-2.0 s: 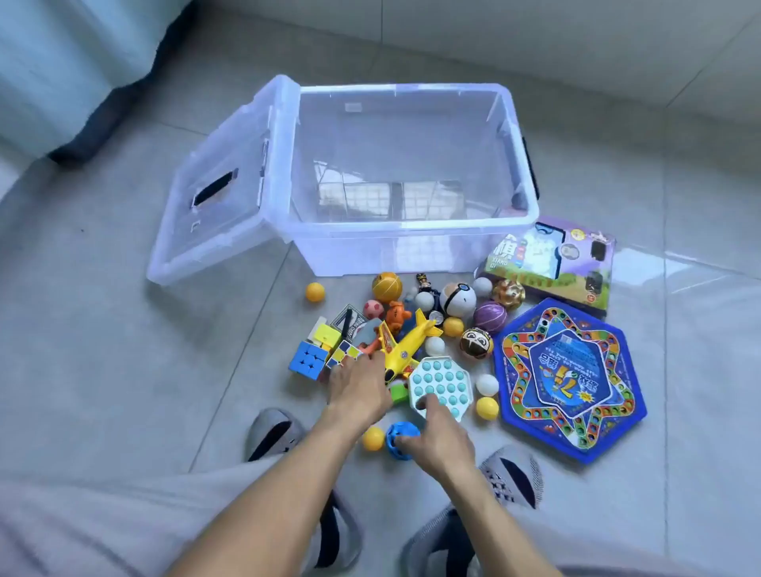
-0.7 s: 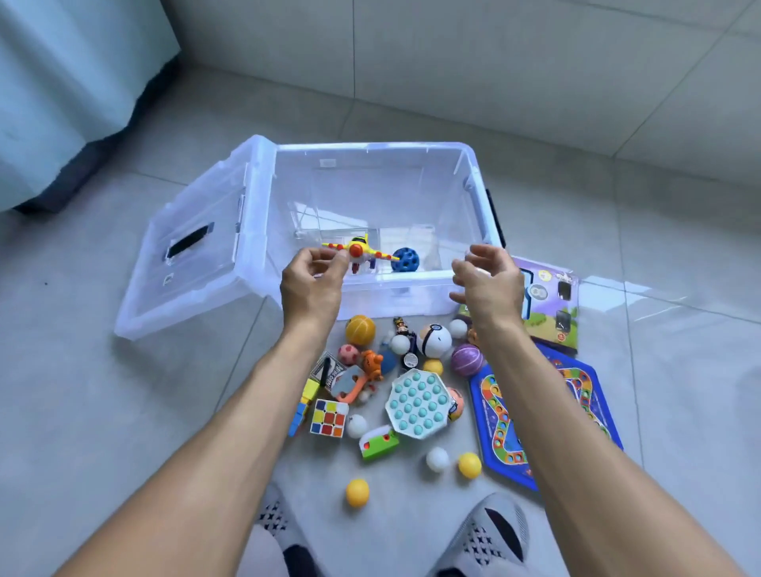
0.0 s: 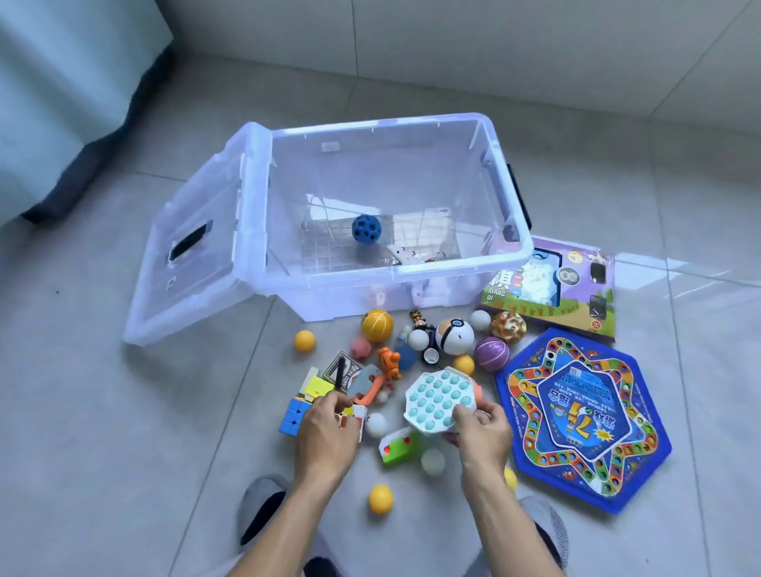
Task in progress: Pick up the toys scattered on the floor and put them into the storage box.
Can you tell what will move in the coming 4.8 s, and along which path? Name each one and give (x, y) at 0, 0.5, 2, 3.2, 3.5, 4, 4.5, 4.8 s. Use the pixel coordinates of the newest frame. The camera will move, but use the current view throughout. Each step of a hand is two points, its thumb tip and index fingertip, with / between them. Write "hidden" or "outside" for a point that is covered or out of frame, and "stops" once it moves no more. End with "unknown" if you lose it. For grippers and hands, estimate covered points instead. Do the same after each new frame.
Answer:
teal octagonal pop-it toy: (439, 400) (394, 238) (329, 273) stops
scrambled white-edged puzzle cube: (352, 420) (347, 421) (315, 233) stops
orange ping-pong ball: (380, 498) (380, 498) (391, 497) (315, 252) stops
orange ping-pong ball: (509, 478) (509, 478) (495, 488) (380, 202) stops
white ping-pong ball: (457, 392) (457, 392) (457, 392) (457, 392) (457, 392) (457, 392) (450, 391) (418, 221)
green and white toy block: (398, 446) (398, 446) (398, 446) (406, 439) (397, 430) (386, 226) stops
peach cartoon face ball: (477, 391) (477, 391) (477, 391) (489, 459) (453, 301) (412, 211) stops
blue-faced puzzle cube: (296, 418) (296, 418) (296, 418) (296, 418) (296, 418) (313, 417) (329, 416) (355, 374)
left hand: (353, 414)/(354, 409) (350, 423)/(345, 415) (392, 499)/(383, 469) (390, 460)/(406, 419) (404, 436)/(396, 408) (339, 412)/(312, 373) (351, 417)/(329, 398) (374, 370)/(346, 352)
right hand: (456, 409)/(469, 402) (460, 308)/(471, 297) (489, 487)/(504, 468) (486, 468)/(492, 444) (460, 273)/(474, 270) (442, 402)/(458, 361) (446, 389)/(455, 375) (409, 230)/(433, 202)

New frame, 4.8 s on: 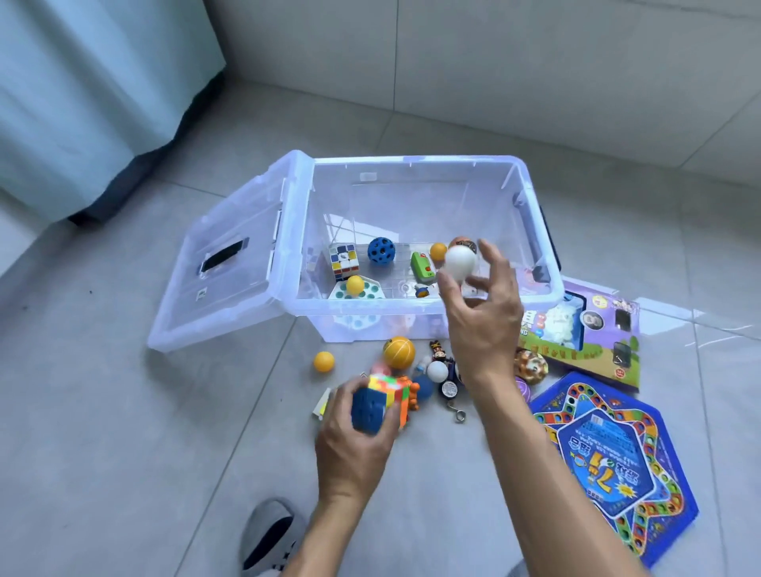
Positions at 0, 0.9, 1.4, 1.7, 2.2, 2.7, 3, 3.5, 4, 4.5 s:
orange ping-pong ball: (492, 413) (513, 433) (436, 246) stops
white ping-pong ball: (459, 262) (454, 276) hidden hidden hidden hidden hidden hidden hidden hidden
blue-faced puzzle cube: (380, 404) (376, 317) stops
orange toy tiger: (410, 390) (412, 388) (421, 370) (402, 265) (372, 283) stops
small yellow basketball: (400, 353) (400, 353) (400, 353) (400, 353) (399, 352) (428, 347) (386, 246) (472, 271) stops
white Poke Ball toy: (474, 370) (474, 370) (474, 370) (474, 370) (467, 373) (452, 398) (447, 401) (478, 286) (409, 269) (409, 269)
yellow cheese cube toy: (334, 411) (334, 411) (334, 411) (334, 411) (334, 411) (334, 411) (334, 411) (339, 418) (343, 424) (392, 373)
small purple basketball: (522, 389) (522, 389) (522, 389) (522, 389) (522, 389) (522, 389) (522, 389) (522, 389) (522, 389) (494, 417)
left hand: (400, 402)/(374, 381) (411, 391)/(416, 363) (435, 374)/(420, 364) (418, 268)/(398, 255) (410, 365)/(403, 333) (459, 334)/(425, 307) (412, 244)/(382, 216) (364, 407)/(361, 383) (347, 435)/(344, 405) (418, 370)/(400, 345)
right hand: (448, 268)/(472, 244) (503, 423)/(516, 409) (521, 347)/(529, 328) (487, 432)/(496, 413) (464, 390)/(464, 352) (447, 412)/(472, 393) (441, 419)/(444, 378) (441, 283)/(481, 257) (496, 402)/(488, 369) (491, 432)/(491, 396)

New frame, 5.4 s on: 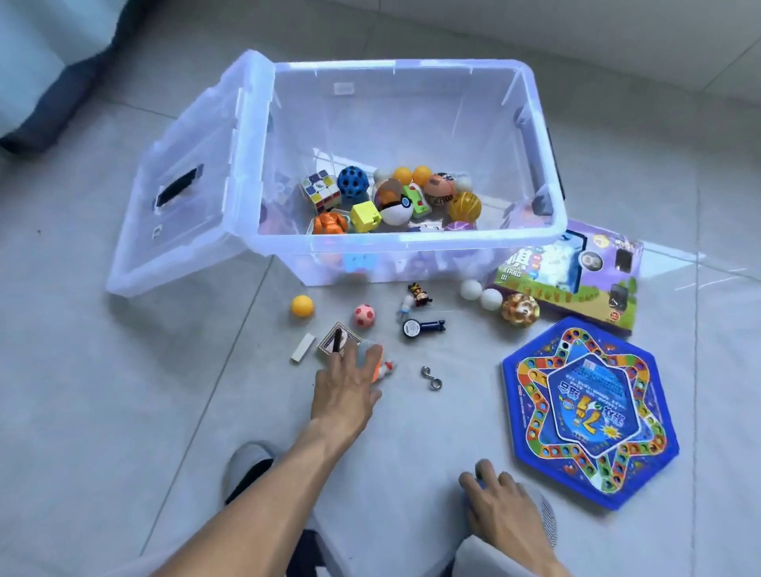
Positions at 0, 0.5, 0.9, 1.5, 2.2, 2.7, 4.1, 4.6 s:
white ping-pong ball: (471, 289) (471, 289) (471, 289) (471, 289) (471, 289) (486, 301) (392, 204) (418, 159)
white ping-pong ball: (491, 299) (491, 299) (491, 299) (491, 299) (491, 299) (503, 300) (424, 186) (424, 186)
small plain blue ball: (438, 285) (446, 268) (333, 162) stops
grey toy with orange handle: (373, 362) (380, 341) (400, 198) (375, 193) (375, 193) (375, 193) hidden hidden
gold patterned ball: (520, 309) (520, 309) (520, 309) (517, 318) (350, 191) stops
dark blue toy with round dial: (421, 327) (421, 327) (421, 327) (427, 322) (350, 169) (375, 209) stops
playing card box: (338, 343) (338, 343) (338, 343) (338, 343) (338, 343) (338, 343) (338, 343) (354, 343)
left hand: (377, 384)/(374, 343) (389, 347)/(384, 333) (412, 203)/(400, 179) (408, 343)/(424, 325) (378, 195)/(364, 177) (346, 325)/(350, 309) (416, 184)/(383, 181) (355, 348)/(356, 332)
right hand: (483, 551)/(473, 505) (443, 260)/(455, 230) (519, 301)/(524, 279) (508, 329)/(520, 304) (528, 190)/(535, 168) (481, 313)/(500, 292) (470, 281)/(475, 293) (434, 381)/(436, 385)

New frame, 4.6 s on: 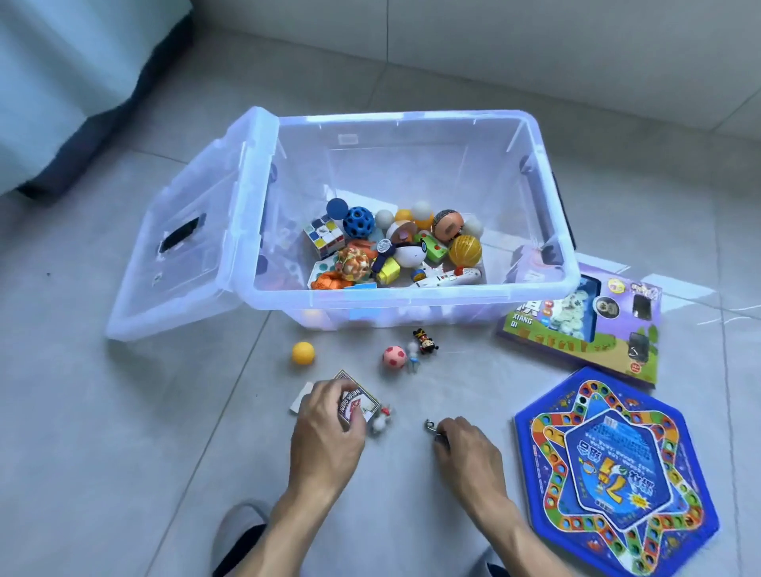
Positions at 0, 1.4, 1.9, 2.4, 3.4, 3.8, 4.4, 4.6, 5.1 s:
orange ping-pong ball: (303, 353) (303, 353) (303, 353) (303, 353) (303, 353) (303, 353) (290, 384) (323, 334) (377, 253)
playing card box: (354, 401) (400, 205) (327, 271) stops
small white and red figurine: (380, 420) (383, 429) (387, 403) hidden hidden hidden hidden hidden hidden
short black stick: (340, 393) (340, 393) (352, 502) (392, 322) (398, 212) stops
small pink soccer ball: (394, 357) (394, 357) (394, 357) (357, 371) (314, 387) (292, 384) (381, 318) (412, 294) (492, 234)
white rectangular stick: (301, 397) (301, 397) (301, 397) (301, 397) (300, 372) (300, 363) (313, 379) (357, 382) (366, 312)
pair of small blue and striped figurines: (420, 346) (420, 346) (420, 346) (420, 346) (405, 375) (426, 394) (426, 406) (434, 358) hidden
left hand: (355, 406)/(357, 389) (415, 228)/(369, 165) (353, 509)/(346, 483) (390, 335)/(380, 329) (321, 383)/(312, 373) (303, 367)/(292, 367) (308, 381)/(310, 384) (360, 384)/(366, 393) (383, 265)/(395, 266)
right hand: (441, 439)/(443, 443) (424, 468)/(389, 442) (391, 400)/(397, 391) (457, 363)/(450, 352) (400, 377)/(411, 367) (426, 398)/(425, 391) (423, 409)/(416, 407) (417, 354)/(408, 340) (612, 318)/(565, 310)

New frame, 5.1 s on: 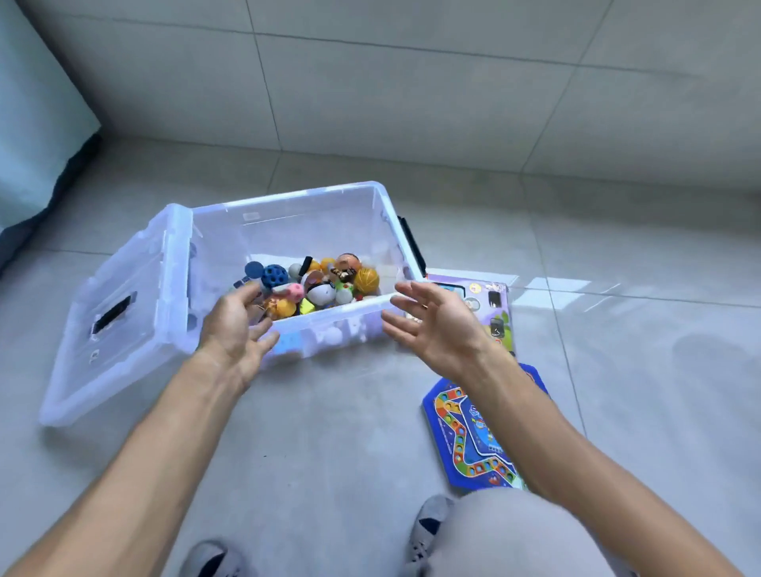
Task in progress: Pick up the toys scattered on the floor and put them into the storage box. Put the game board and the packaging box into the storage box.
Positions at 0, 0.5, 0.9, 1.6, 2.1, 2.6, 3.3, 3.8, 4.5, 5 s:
clear plastic storage box: (297, 268) (297, 268) (297, 268) (297, 268) (290, 277) (294, 307) (290, 300) (282, 311) (299, 306) (276, 313)
blue hexagonal game board: (482, 428) (499, 420) (486, 406) (498, 406) (460, 290) (319, 299) (306, 314) (319, 325) stops
purple chess packaging box: (473, 309) (473, 309) (473, 309) (473, 309) (473, 309) (473, 309) (473, 309) (473, 309) (476, 320) (527, 272)
white rectangular stick: (289, 346) (288, 294) (288, 294) (288, 294) (288, 294) hidden hidden hidden hidden hidden
left hand: (273, 294)/(284, 294) (441, 414)/(436, 411) (451, 418)/(431, 413) (424, 413)/(412, 414) (285, 351)/(280, 326) (265, 397)/(235, 372) (263, 377)/(252, 380) (381, 346)/(367, 324) (388, 350)/(378, 333) (368, 331)/(361, 319)
right hand: (417, 298)/(398, 302) (539, 435)/(548, 438) (525, 437)/(527, 446) (536, 449)/(530, 431) (532, 319)/(514, 306) (370, 287)/(375, 284) (360, 311)/(383, 309) (482, 278)/(475, 273) (463, 364)/(454, 343) (494, 320)/(496, 290)

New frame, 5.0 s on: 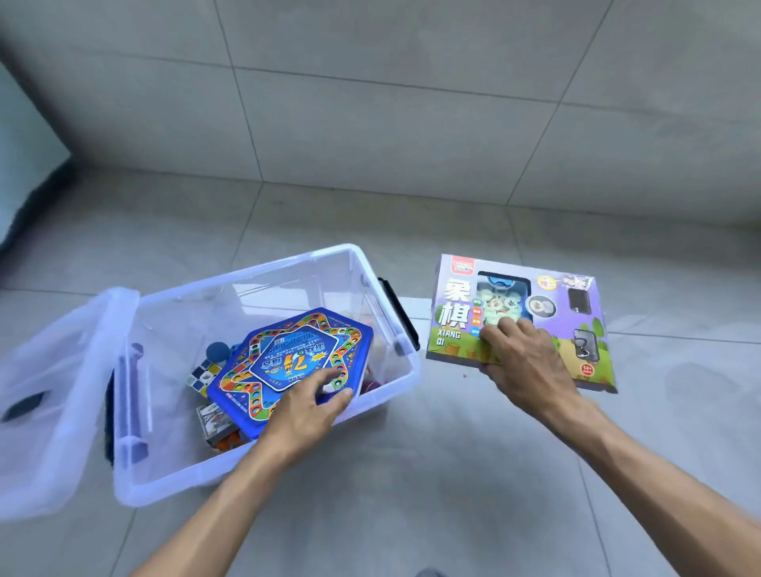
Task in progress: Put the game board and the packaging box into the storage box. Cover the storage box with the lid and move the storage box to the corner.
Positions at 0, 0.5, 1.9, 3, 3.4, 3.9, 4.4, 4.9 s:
clear plastic storage box: (259, 371) (259, 371) (259, 371) (259, 371) (259, 371) (259, 371) (254, 384) (249, 391)
clear lid with black handle: (48, 402) (48, 402) (48, 402) (48, 402) (48, 402) (48, 402) (16, 441) (16, 452)
purple chess packaging box: (520, 321) (329, 359) (206, 362) (229, 387) (238, 358) (187, 397) stops
left hand: (348, 393)/(342, 377) (214, 380)/(225, 370) (121, 405)/(139, 382) (139, 416)/(160, 409) (182, 391)/(192, 377) (78, 388)/(63, 361) (61, 496)/(56, 501) (97, 507)/(65, 498)
right hand: (486, 376)/(488, 343) (326, 452)/(309, 414) (341, 314)/(358, 313) (337, 337)/(328, 342) (324, 342)/(330, 354) (295, 379)/(307, 388) (307, 453)/(283, 450) (305, 455)/(279, 453)

